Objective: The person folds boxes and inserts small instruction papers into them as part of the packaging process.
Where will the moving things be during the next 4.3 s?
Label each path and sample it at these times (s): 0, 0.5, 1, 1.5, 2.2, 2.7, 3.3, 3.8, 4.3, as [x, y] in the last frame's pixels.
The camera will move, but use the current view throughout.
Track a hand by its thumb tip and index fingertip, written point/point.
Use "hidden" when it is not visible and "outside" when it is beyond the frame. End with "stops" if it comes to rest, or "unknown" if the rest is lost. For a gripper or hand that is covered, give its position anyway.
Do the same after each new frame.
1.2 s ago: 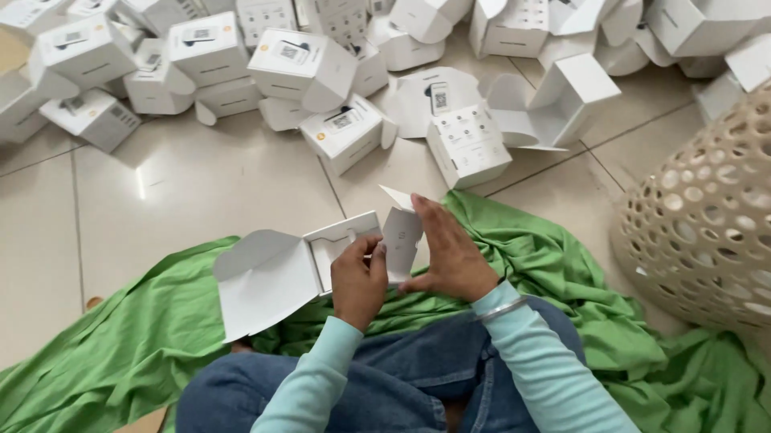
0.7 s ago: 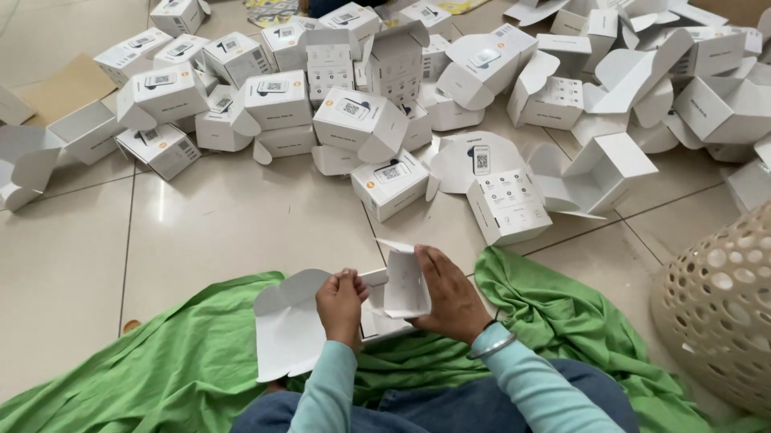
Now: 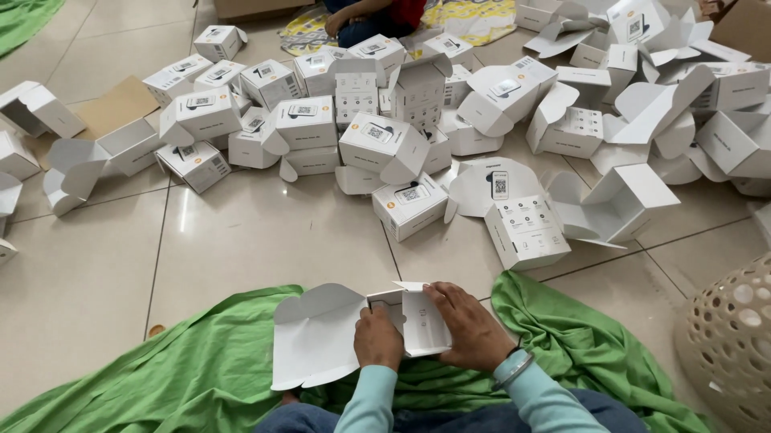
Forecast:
folded white paper insert with printed icons: [423, 320] [427, 317] [426, 327] [429, 322] [435, 322] [420, 329] [419, 330] [413, 327] [403, 325]
left hand: [386, 324]/[381, 318] [399, 320]/[387, 315] [390, 324]/[385, 326] [385, 331]/[363, 316] [396, 332]/[351, 317] stops
right hand: [444, 348]/[427, 286] [440, 356]/[434, 279] [440, 364]/[427, 288] [437, 362]/[432, 284] [444, 363]/[436, 291] [429, 368]/[424, 297] [427, 369]/[427, 298] [422, 335]/[430, 312] [421, 334]/[422, 329]

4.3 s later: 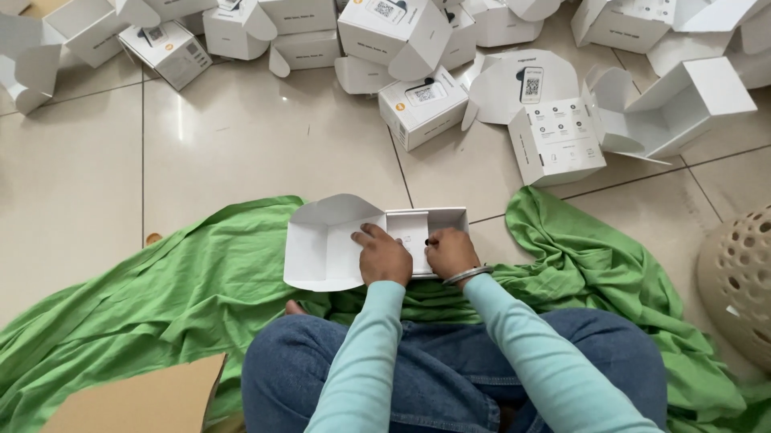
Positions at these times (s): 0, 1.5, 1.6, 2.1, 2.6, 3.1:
white cardboard box with hinged lid: [385, 244] [400, 219] [399, 219] [396, 228] [403, 206] [415, 225]
folded white paper insert with printed icons: [410, 239] [408, 225] [405, 225] [403, 233] [404, 216] hidden
left hand: [396, 243]/[360, 229] [384, 246]/[374, 238] [377, 244]/[369, 237] [357, 181]/[363, 199] [353, 158]/[377, 170] [346, 168]/[369, 184]
right hand: [427, 248]/[428, 244] [445, 227]/[453, 205] [441, 235]/[443, 217] [436, 240]/[432, 220] [436, 233]/[441, 220] [437, 239]/[456, 229]

